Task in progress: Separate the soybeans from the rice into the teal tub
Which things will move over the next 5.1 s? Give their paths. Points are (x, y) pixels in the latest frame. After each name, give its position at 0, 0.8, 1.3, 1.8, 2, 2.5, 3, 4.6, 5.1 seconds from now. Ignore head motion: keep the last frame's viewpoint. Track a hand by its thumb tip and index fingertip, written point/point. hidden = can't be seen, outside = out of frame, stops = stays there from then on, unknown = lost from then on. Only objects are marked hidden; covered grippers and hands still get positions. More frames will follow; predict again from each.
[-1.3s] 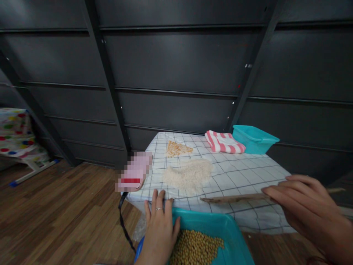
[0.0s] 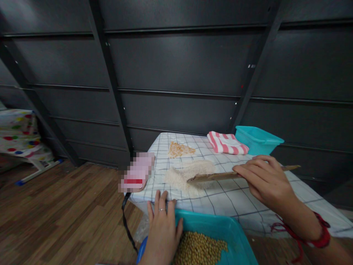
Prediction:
brown cardboard strip: (237, 174) (238, 183) (245, 192) (259, 189) (255, 174) (252, 175) (261, 181) (268, 198) hidden
right hand: (246, 171)/(232, 171) (249, 177)/(233, 181) (262, 187)/(241, 193) (278, 184)/(259, 186) (264, 170)/(248, 168) (263, 172)/(244, 169) (273, 179)/(253, 176) (291, 195)/(267, 200) unknown

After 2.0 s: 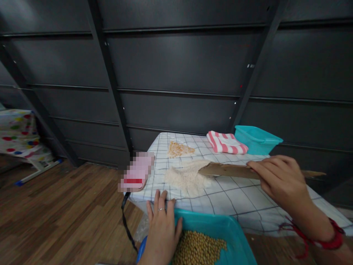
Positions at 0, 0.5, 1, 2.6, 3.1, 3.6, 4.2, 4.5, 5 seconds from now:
brown cardboard strip: (253, 172) (250, 173) (259, 179) (265, 195) hidden hidden (246, 165) (232, 163) (255, 175)
right hand: (262, 168)/(246, 166) (261, 169)/(242, 166) (270, 176)/(251, 174) (288, 192)/(265, 197) unknown

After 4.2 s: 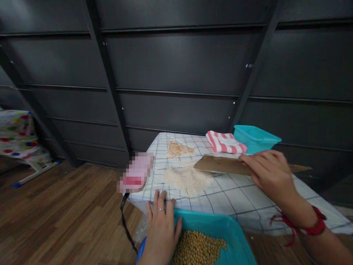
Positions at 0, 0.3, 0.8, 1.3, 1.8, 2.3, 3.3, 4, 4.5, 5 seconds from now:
brown cardboard strip: (244, 166) (230, 164) (253, 176) (265, 189) (267, 199) (266, 176) (228, 160) (231, 161) (218, 159) (233, 158)
right hand: (252, 162)/(239, 160) (234, 159)/(223, 159) (267, 173)/(248, 172) (279, 186)/(258, 187) (282, 195)/(266, 197) (272, 173)/(259, 171) (228, 154)/(219, 153) (237, 154)/(225, 153) (220, 151)/(210, 150) (236, 149)/(226, 148)

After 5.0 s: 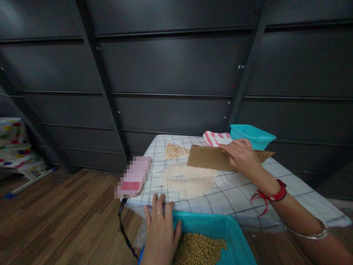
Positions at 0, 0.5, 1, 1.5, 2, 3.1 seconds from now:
brown cardboard strip: (226, 158) (230, 157) (222, 168) (236, 187) (241, 199) (217, 192)
pile of white rice: (190, 180) (190, 180) (189, 182) (189, 179) (188, 179) (183, 174)
right hand: (229, 149)/(219, 149) (230, 150)/(221, 149) (227, 157)/(216, 158) (244, 183)/(233, 183) (258, 203)/(249, 211) (231, 190)/(223, 198)

